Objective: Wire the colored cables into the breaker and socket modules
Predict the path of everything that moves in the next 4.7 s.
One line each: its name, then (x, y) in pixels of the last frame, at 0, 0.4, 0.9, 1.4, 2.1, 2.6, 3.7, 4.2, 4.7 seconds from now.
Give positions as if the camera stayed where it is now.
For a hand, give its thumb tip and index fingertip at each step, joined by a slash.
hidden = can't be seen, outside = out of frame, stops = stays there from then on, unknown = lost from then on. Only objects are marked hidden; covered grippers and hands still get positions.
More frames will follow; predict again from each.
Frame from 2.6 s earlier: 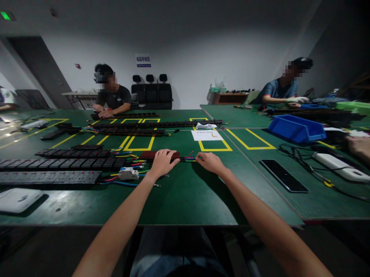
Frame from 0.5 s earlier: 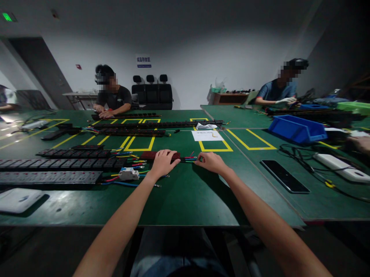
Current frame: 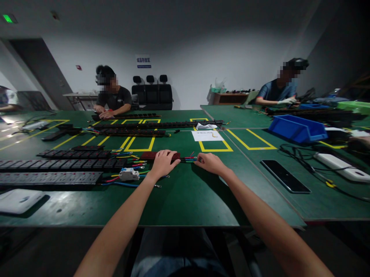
right hand: (195, 162)/(198, 162) (194, 159)/(197, 159) (194, 158)/(199, 160) stops

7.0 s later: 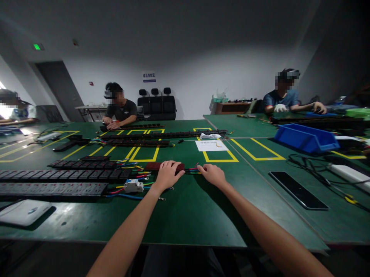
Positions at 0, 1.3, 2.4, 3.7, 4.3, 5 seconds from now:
right hand: (198, 166)/(203, 174) (205, 162)/(207, 168) (200, 168)/(205, 173) (197, 164)/(201, 172) (197, 166)/(201, 171) (199, 171)/(204, 175)

